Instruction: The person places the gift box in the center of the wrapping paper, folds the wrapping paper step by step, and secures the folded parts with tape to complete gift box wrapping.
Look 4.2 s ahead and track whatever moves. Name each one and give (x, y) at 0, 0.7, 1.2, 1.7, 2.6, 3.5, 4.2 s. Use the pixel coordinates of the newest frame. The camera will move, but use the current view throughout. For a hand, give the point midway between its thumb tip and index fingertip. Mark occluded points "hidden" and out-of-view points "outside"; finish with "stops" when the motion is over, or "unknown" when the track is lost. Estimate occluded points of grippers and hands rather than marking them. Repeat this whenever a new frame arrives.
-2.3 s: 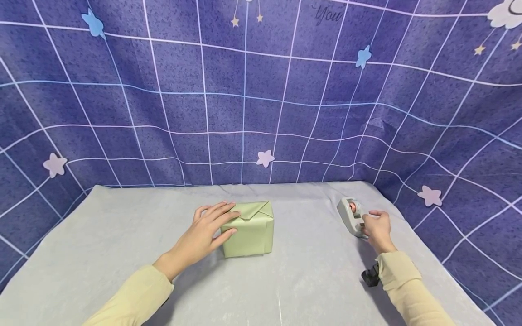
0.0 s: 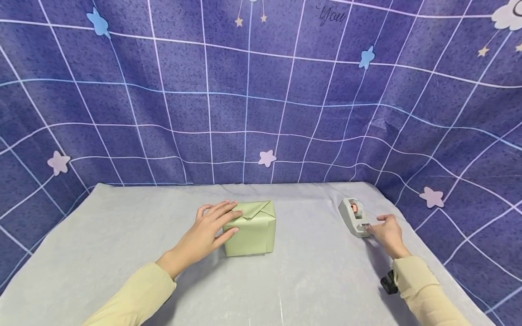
strip of clear adhesive tape: (365, 225) (365, 226) (368, 230) (364, 224) (300, 206) (251, 215) (250, 217)
right hand: (368, 225) (366, 224) (367, 229) (364, 216) (303, 199) (258, 206) (256, 207)

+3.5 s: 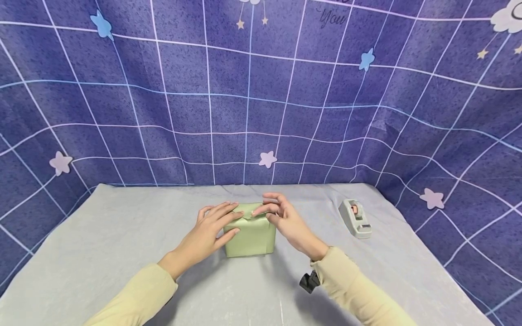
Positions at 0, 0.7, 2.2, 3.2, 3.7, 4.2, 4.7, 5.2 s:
left hand: (235, 223) (236, 223) (236, 223) (237, 223) (237, 224) (236, 223) (229, 204) (224, 206)

